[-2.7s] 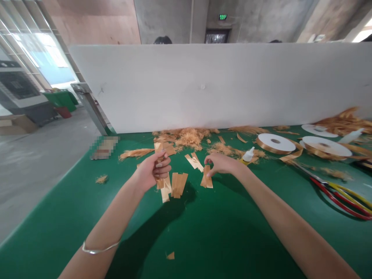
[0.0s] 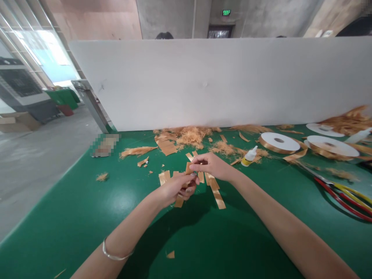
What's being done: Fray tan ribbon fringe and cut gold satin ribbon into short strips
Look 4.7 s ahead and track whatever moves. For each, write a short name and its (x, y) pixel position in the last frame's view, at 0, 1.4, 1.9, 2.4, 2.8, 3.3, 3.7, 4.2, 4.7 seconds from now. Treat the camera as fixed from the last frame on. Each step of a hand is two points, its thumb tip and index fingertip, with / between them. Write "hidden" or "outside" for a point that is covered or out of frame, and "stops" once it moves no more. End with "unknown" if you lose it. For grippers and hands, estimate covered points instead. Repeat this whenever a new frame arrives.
red and yellow handled scissors: (335, 190) hidden hidden (276, 189) (223, 176) (216, 171) (216, 172) (221, 167) (225, 166)
gold satin ribbon strip: (186, 180) (188, 164) (180, 159) (176, 157) (181, 156) (184, 157) (185, 158) (189, 152) (188, 146)
left hand: (197, 175)/(196, 185) (195, 161)/(192, 165) (184, 154)/(182, 160) (183, 153)/(183, 161) (187, 153)/(188, 163) (189, 156)/(191, 164) (190, 156)/(193, 165) (194, 149)/(195, 157) (193, 143)/(193, 152)

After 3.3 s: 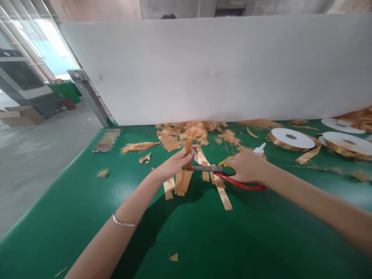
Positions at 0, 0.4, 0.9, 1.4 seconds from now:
red and yellow handled scissors: (223, 170) (223, 171) (229, 166) (234, 165)
gold satin ribbon strip: (189, 154) (190, 155) (194, 148) (192, 142)
left hand: (194, 153)/(196, 162) (195, 153)/(198, 163) (199, 145)/(200, 154) (198, 139)/(199, 149)
right hand: (221, 176)/(232, 172) (222, 175)/(232, 171) (230, 168)/(237, 167) (232, 167)/(241, 168)

